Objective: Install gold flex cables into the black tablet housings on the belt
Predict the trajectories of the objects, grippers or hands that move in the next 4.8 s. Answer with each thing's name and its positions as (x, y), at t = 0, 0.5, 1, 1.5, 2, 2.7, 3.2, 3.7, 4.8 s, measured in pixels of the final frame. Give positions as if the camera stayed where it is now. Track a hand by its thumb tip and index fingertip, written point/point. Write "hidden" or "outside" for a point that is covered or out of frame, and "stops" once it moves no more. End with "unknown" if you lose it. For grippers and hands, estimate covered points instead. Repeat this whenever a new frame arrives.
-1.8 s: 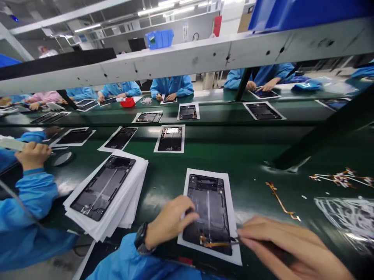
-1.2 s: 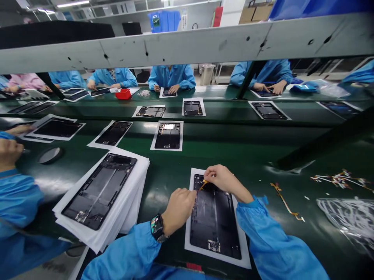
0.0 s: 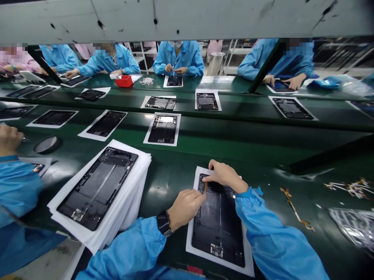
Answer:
left hand: (203, 199)/(205, 198) (203, 200)/(207, 199) (205, 202)/(207, 201) (205, 202)/(208, 201) (206, 205)/(208, 201) (200, 210)/(205, 204) (197, 201)/(204, 194) (199, 214)/(202, 191) (200, 216)/(203, 190)
right hand: (204, 178)/(211, 170) (206, 177)/(208, 168) (207, 178)/(208, 169) (207, 177)/(209, 169) (207, 178)/(208, 169) (223, 196)/(225, 198) (211, 205)/(208, 203) (204, 207)/(200, 205) (205, 206)/(200, 205)

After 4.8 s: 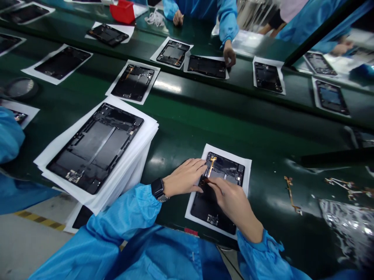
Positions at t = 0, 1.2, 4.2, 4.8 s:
black tablet housing on white sheet: (217, 193) (209, 174) (190, 90) (190, 90)
gold flex cable: (210, 168) (204, 158) (185, 80) (185, 80)
black tablet housing on white sheet: (96, 148) (96, 148) (210, 200) (213, 205)
gold flex cable: (292, 196) (288, 178) (333, 270) (213, 178)
left hand: (202, 191)/(212, 168) (220, 138)/(221, 139) (242, 169)/(238, 165) (207, 189)/(212, 186)
right hand: (212, 183)/(206, 181) (296, 175)/(295, 177) outside/(340, 272) (219, 170)/(218, 173)

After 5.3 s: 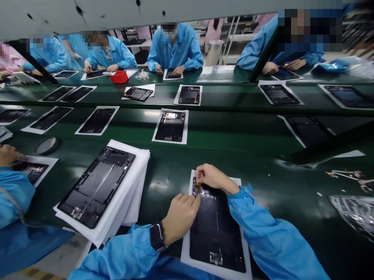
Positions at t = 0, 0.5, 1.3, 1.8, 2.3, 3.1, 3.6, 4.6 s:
gold flex cable: (199, 188) (199, 192) (199, 186) (203, 183) (204, 183) (200, 189) (191, 191) (179, 192)
left hand: (194, 202)/(199, 197) (199, 206)/(202, 201) (197, 211)/(202, 207) (198, 211)/(203, 208) (199, 211)/(203, 209) (199, 220)/(202, 207) (195, 221)/(202, 198) (194, 221)/(198, 190)
right hand: (198, 182)/(198, 181) (199, 183)/(202, 175) (201, 183)/(204, 176) (201, 183)/(205, 176) (201, 183)/(204, 176) (221, 201)/(222, 207) (204, 214)/(200, 216) (195, 214)/(195, 214)

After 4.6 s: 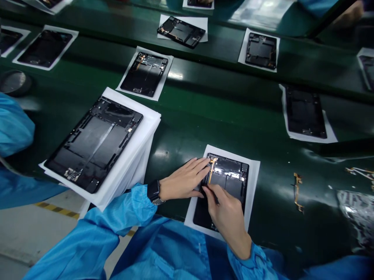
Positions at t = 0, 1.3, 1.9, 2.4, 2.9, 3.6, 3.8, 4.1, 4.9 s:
black tablet housing on white sheet: (221, 194) (221, 194) (221, 198) (212, 138) (224, 82) (203, 84) stops
gold flex cable: (210, 173) (210, 172) (204, 173) (185, 124) (183, 106) (179, 74) stops
black tablet housing on white sheet: (305, 111) (305, 111) (305, 111) (305, 111) (305, 111) (355, 107) (372, 105) hidden (259, 203)
gold flex cable: (297, 192) (297, 192) (297, 192) (293, 186) (280, 177) (287, 171) (291, 174) (312, 191) (314, 181)
left hand: (202, 195)/(215, 167) (203, 197)/(214, 168) (220, 157)/(223, 148) (216, 104)/(214, 105) (247, 66)/(244, 62) unknown
right hand: (207, 190)/(206, 190) (207, 190)/(205, 192) (267, 184)/(260, 185) (311, 172)/(305, 174) (307, 172)/(311, 178) (331, 179)/(314, 172) (337, 180)/(321, 174) (370, 196)/(353, 188) (355, 188)/(349, 183)

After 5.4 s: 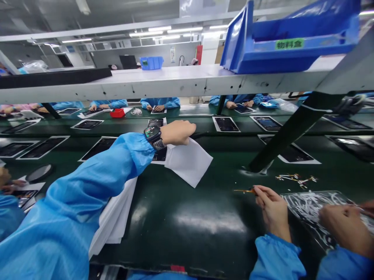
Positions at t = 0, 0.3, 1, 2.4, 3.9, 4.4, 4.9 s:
black tablet housing on white sheet: (188, 148) hidden hidden (185, 131) stops
gold flex cable: (244, 191) (242, 190) (241, 189) (170, 197) (168, 199) (168, 197) (170, 196)
right hand: (255, 188)/(256, 186) (252, 188)/(253, 186) (252, 188)/(254, 186) (173, 186)/(175, 188) (171, 194)/(172, 186) (171, 191)/(173, 185) (173, 192)/(175, 185)

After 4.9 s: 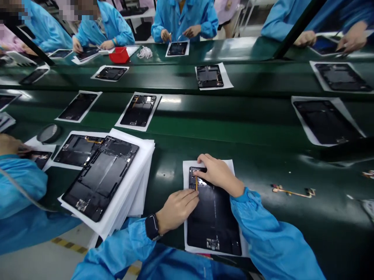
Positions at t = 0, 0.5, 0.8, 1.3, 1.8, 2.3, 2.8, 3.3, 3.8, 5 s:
left hand: (196, 203)/(199, 200) (196, 203)/(199, 200) (195, 203)/(199, 200) (196, 203)/(200, 200) (196, 203)/(199, 200) (195, 200)/(199, 193) (191, 209)/(199, 200) (187, 203)/(197, 194) (191, 215)/(195, 184) (191, 216)/(195, 184)
right hand: (196, 172)/(199, 164) (197, 172)/(200, 163) (196, 171)/(200, 163) (196, 172)/(200, 163) (196, 172)/(200, 163) (213, 173)/(204, 174) (215, 200)/(213, 199) (204, 204)/(201, 203) (198, 206)/(192, 206) (203, 207)/(195, 208)

